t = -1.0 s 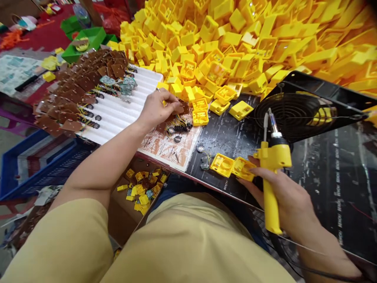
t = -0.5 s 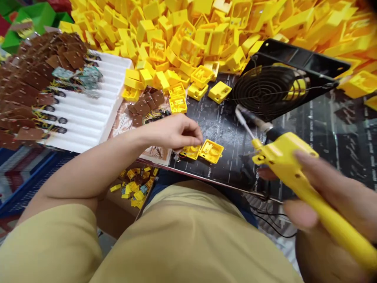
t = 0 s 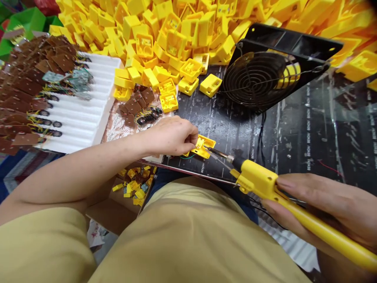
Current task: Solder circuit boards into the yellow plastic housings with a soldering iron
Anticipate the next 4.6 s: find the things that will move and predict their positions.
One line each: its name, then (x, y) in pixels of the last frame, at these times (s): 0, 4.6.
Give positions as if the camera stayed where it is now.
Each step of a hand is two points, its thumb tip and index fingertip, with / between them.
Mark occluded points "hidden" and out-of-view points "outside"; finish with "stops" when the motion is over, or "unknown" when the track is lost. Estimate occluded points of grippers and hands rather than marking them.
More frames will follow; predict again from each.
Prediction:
yellow soldering iron: (274, 193) (264, 186)
left hand: (188, 145)/(190, 148) (196, 135)/(191, 137)
right hand: (260, 198)/(272, 179) (256, 191)/(276, 169)

